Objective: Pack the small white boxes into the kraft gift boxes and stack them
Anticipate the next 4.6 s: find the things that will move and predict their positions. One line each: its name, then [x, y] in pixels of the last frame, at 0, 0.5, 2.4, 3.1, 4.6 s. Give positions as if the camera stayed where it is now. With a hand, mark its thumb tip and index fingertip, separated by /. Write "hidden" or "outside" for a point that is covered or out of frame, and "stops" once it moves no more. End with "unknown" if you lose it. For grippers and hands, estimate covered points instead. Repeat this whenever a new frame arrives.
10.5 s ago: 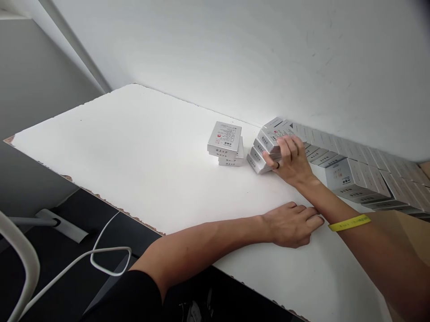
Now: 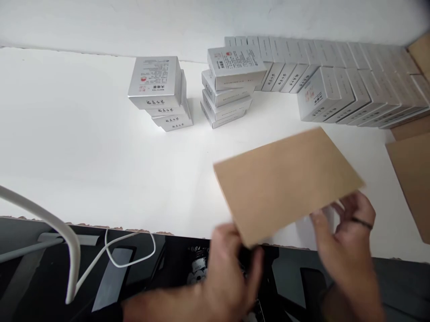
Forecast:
kraft gift box: [286, 183] [298, 182] [295, 150] [279, 159] [278, 156]
small white box: [155, 81] [155, 81] [155, 81] [265, 193] hidden
small white box: [164, 110] [164, 110] [164, 110] [164, 110] [260, 187]
left hand: [248, 248]/[255, 251] [260, 169]/[243, 142] [180, 106]/[131, 82] [287, 229]/[290, 220] [238, 172]/[217, 135]
right hand: [309, 211]/[335, 194] [369, 264]/[358, 252] [294, 219]/[323, 218] [296, 232]/[314, 237] [282, 237]/[304, 240]

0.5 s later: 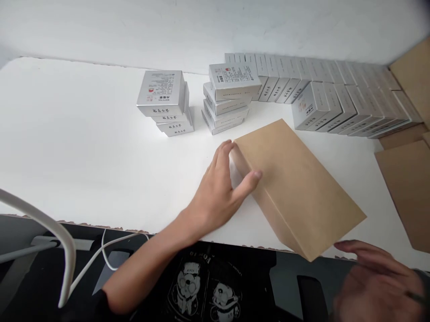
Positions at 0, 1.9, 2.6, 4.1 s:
kraft gift box: [296, 188] [293, 157] [278, 164] [277, 162]
small white box: [161, 92] [161, 92] [258, 194] hidden
small white box: [169, 117] [169, 117] [169, 117] [256, 189]
left hand: [256, 172]/[241, 147] [184, 113]/[142, 93] [278, 228]/[282, 220] [235, 175]/[217, 140]
right hand: [359, 266]/[350, 255] [290, 223]/[317, 221] [291, 235]/[308, 239] [277, 239]/[298, 242]

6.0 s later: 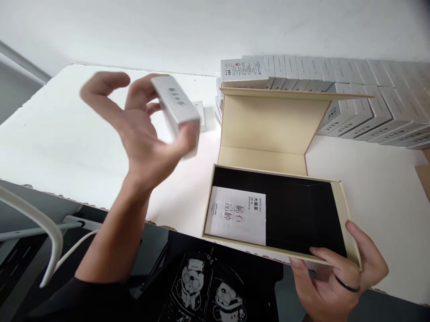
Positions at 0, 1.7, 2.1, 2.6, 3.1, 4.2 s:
kraft gift box: [279, 174] [279, 176] [278, 173] [275, 171] [275, 169] [272, 162]
small white box: [199, 116] [199, 116] [192, 118] [188, 161] [210, 160] [293, 222]
right hand: [285, 250]/[308, 256] [285, 248]/[340, 256] [284, 247]/[340, 253] [284, 247]/[345, 249] [281, 247]/[351, 246] [290, 242]/[273, 211]

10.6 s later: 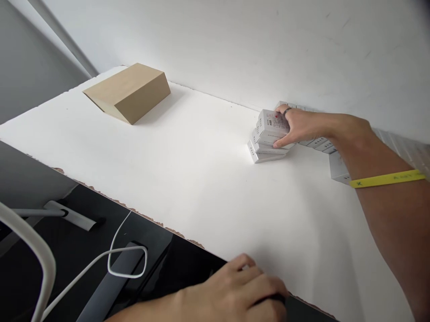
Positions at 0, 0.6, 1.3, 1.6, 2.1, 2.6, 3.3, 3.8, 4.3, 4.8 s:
stack of small white boxes: [270, 136] [267, 146] [273, 144] [273, 144] [239, 131] [221, 126] stops
left hand: [283, 317]/[292, 313] [284, 285]/[292, 273] [272, 282]/[280, 264] [267, 280]/[276, 262] [266, 277]/[277, 260] [259, 273]/[273, 256] [258, 262]/[273, 256] [258, 269]/[270, 265] [255, 266]/[269, 270] [255, 266]/[270, 271]
right hand: [274, 142]/[279, 119] [268, 162]/[269, 134] [276, 162]/[283, 110] [281, 167]/[300, 136] [235, 156]/[251, 140] [321, 160]/[345, 151] [333, 165]/[378, 160] [270, 131]/[300, 117] [271, 131]/[297, 119] [274, 129]/[297, 119]

